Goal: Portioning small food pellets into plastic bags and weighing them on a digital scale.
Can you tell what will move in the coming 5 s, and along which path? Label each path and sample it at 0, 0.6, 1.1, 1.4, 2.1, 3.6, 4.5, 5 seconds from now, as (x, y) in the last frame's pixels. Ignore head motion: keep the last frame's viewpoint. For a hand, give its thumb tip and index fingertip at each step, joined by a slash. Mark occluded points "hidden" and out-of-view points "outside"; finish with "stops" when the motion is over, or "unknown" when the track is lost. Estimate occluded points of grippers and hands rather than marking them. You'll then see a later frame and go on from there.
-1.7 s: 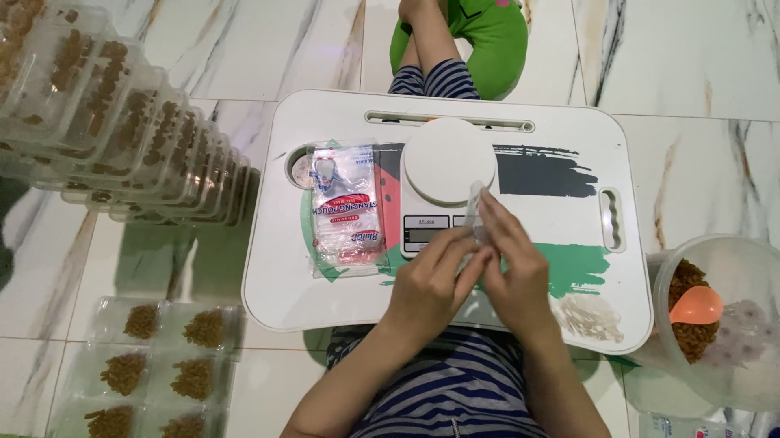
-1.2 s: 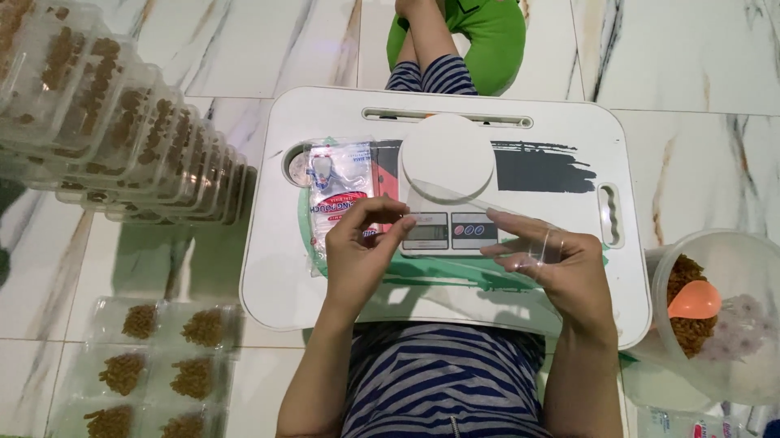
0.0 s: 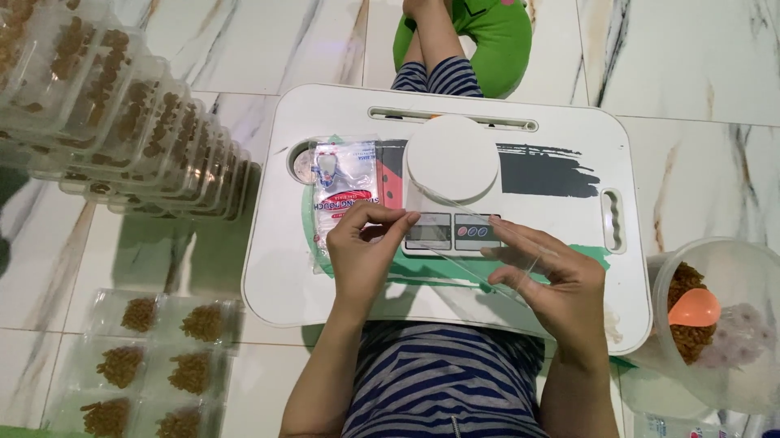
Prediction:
clear plastic pouch: (469, 237) (469, 242) (466, 255) (463, 251) (463, 250) (499, 275) (447, 273) (441, 273)
orange plastic scoop: (696, 308) (696, 308) (696, 308) (696, 308) (696, 308) (696, 308) (697, 308) (677, 284)
left hand: (419, 215)/(404, 214) (411, 223)/(411, 222) (409, 252)/(403, 243) (393, 238)/(395, 238) (393, 223)/(399, 228) (474, 287)/(489, 247) (458, 293)/(453, 234) (455, 295)/(447, 236)
right hand: (482, 278)/(500, 227) (486, 280)/(503, 227) (487, 300)/(490, 243) (488, 301)/(490, 241) (488, 297)/(488, 240) (566, 274)/(546, 269) (694, 338)/(724, 335) (684, 329)/(658, 312)

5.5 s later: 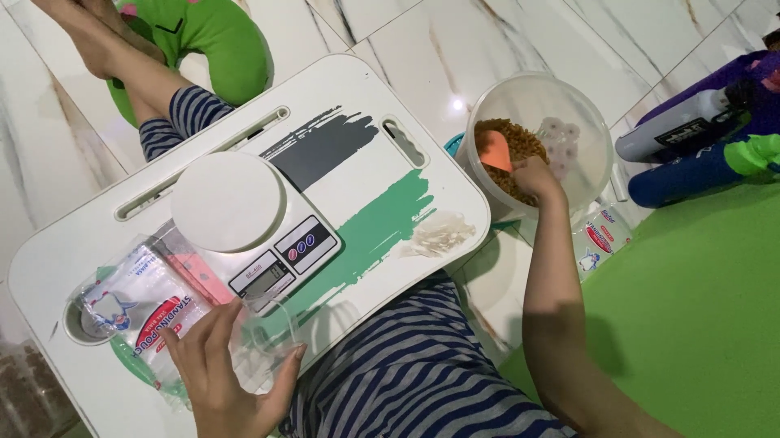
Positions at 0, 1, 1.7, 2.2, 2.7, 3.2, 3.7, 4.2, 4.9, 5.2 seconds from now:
clear plastic pouch: (263, 343) (310, 288) (319, 270) (300, 281) (302, 282) (310, 273) (316, 254) (248, 196) stops
orange plastic scoop: (496, 151) (439, 166) (341, 219) (540, 150) (508, 154) (481, 141) (334, 215) (385, 192) (393, 192) (422, 164)
left hand: (297, 344)/(238, 309) (343, 296)/(281, 252) (345, 274)/(280, 247) (324, 287)/(266, 259) (325, 290)/(267, 258) (336, 285)/(276, 246) (341, 266)/(282, 226) (276, 241)/(286, 166) (177, 305)/(129, 290) (182, 303)/(132, 289)
right hand: (525, 181)/(501, 177) (509, 175)/(487, 168) (431, 250)/(399, 208) (552, 169)/(556, 164) (536, 177)/(530, 177) (545, 166)/(520, 157) (421, 244)/(395, 200) (459, 216)/(437, 188) (466, 213)/(444, 190) (489, 194)/(473, 168)

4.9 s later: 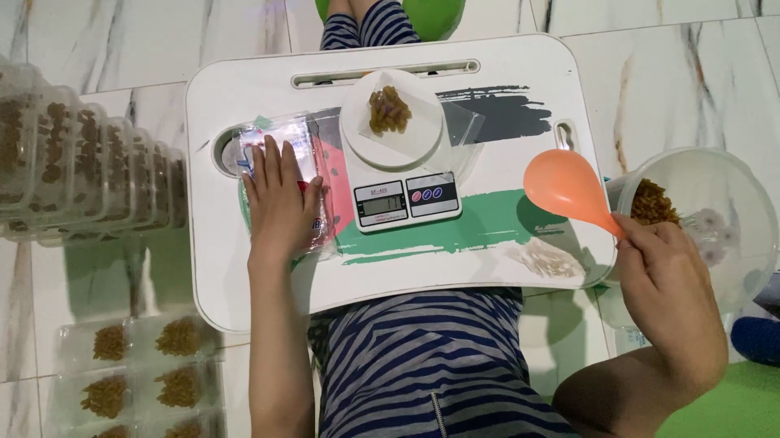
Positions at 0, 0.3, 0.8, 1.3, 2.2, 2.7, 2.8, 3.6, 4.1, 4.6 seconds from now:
clear plastic pouch: (411, 119) (411, 119) (411, 119) (411, 119) (462, 221) (429, 172) (426, 165) (433, 173) (432, 165) (427, 181)
orange plastic scoop: (568, 189) (609, 178) (682, 232) (666, 238) stops
left hand: (314, 177)/(284, 143) (317, 179)/(285, 144) (325, 181)/(288, 144) (326, 183)/(288, 151) (441, 287)/(440, 223) (417, 235)/(413, 208) (415, 233)/(410, 209) (430, 236)/(419, 213) (426, 225)/(412, 217) (411, 211)/(412, 198)
right hand: (631, 247)/(612, 214) (662, 243)/(653, 210) (664, 255)/(660, 254) (610, 171)/(606, 170) (490, 187)/(499, 178) (428, 225)/(426, 207) (427, 240)/(427, 208) (428, 229)/(432, 215) (422, 229)/(433, 220) (410, 218)/(421, 221)

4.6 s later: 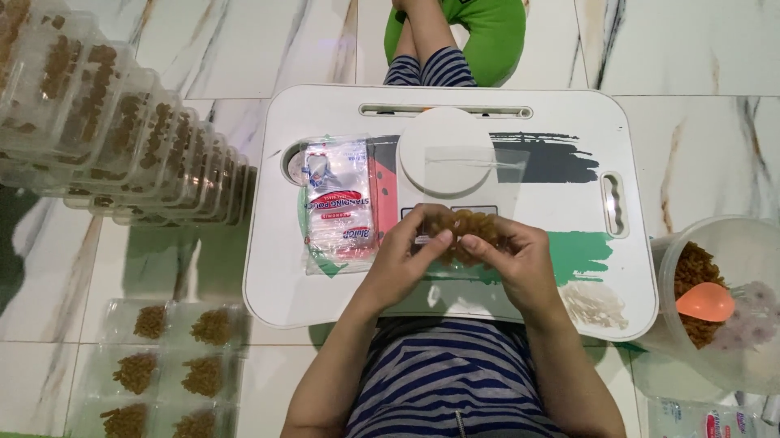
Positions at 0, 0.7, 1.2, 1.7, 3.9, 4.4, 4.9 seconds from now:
clear plastic pouch: (469, 209) (453, 215) (455, 213) (427, 201) (103, 436) (117, 436) (117, 436)
left hand: (453, 233)/(454, 222) (451, 221)/(450, 216) (456, 246)/(446, 213) (413, 239)/(407, 211) (123, 397)/(103, 427) (167, 296)/(133, 278) (347, 270)/(332, 222)
right hand: (452, 239)/(461, 244) (460, 228)/(451, 239) (481, 224)/(475, 216) (455, 226)/(460, 194) unknown

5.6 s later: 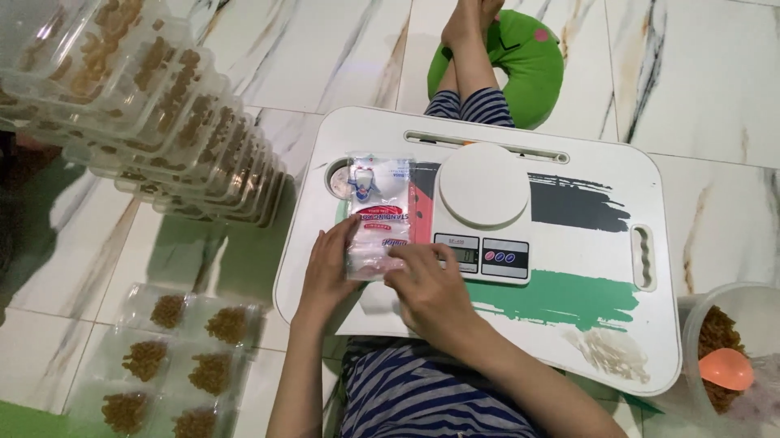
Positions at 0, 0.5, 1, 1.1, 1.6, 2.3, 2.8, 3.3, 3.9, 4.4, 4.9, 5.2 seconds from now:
clear plastic pouch: (378, 265) (480, 219) (495, 230) (499, 231) (497, 243) (484, 239) (479, 251) (475, 243) (501, 252) (489, 256) stops
left hand: (376, 271)/(356, 216) (423, 249)/(419, 236) (473, 254)/(484, 244) (491, 261)/(492, 245) (493, 275)/(493, 263) (491, 264)/(487, 262) (496, 269)/(486, 282) (481, 258)/(471, 278) (498, 284)/(478, 287) (439, 237)/(436, 230) (440, 233)/(433, 226) (442, 228)/(438, 228)
right hand: (398, 277)/(391, 275) (543, 231)/(534, 226) (506, 261)/(513, 246) (500, 265)/(499, 247) (494, 287)/(504, 260) (499, 264)/(491, 250) (501, 275)/(495, 275) (499, 260)/(494, 253) (502, 266)/(505, 238) (516, 283)/(507, 261) (497, 297)/(508, 248) (492, 294)/(504, 246)

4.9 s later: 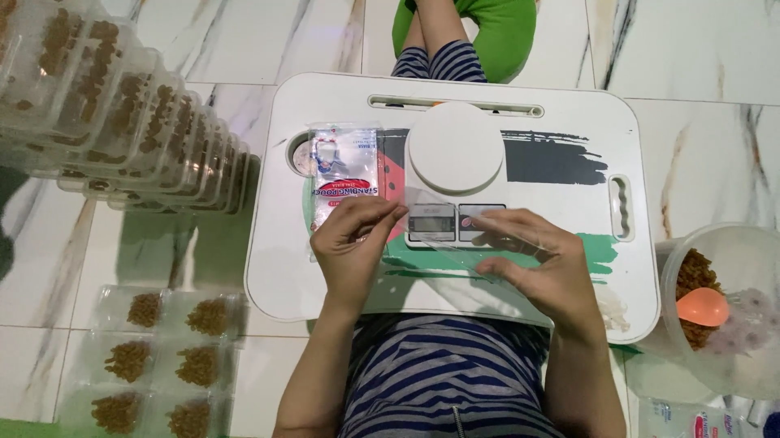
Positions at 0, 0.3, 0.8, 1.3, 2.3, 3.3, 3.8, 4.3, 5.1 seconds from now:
clear plastic pouch: (461, 234) (462, 231) (466, 240) (465, 243) (472, 233) (483, 249) (519, 263) (437, 257) (429, 253)
orange plastic scoop: (703, 308) (703, 308) (703, 308) (703, 308) (703, 308) (703, 308) (703, 308) (707, 306) (737, 329)
left hand: (404, 209)/(396, 203) (405, 204)/(400, 205) (401, 229)/(402, 212) (397, 215)/(393, 220) (415, 222)/(412, 211) (489, 274)/(491, 216) (529, 270)/(549, 239) (456, 265)/(446, 224) (440, 267)/(430, 227)
right hand: (468, 272)/(476, 219) (464, 269)/(473, 218) (478, 278)/(479, 226) (470, 282)/(473, 230) (494, 268)/(501, 217) (477, 260)/(478, 229) (502, 268)/(497, 256) (698, 297)/(700, 298) (721, 355)/(736, 352)

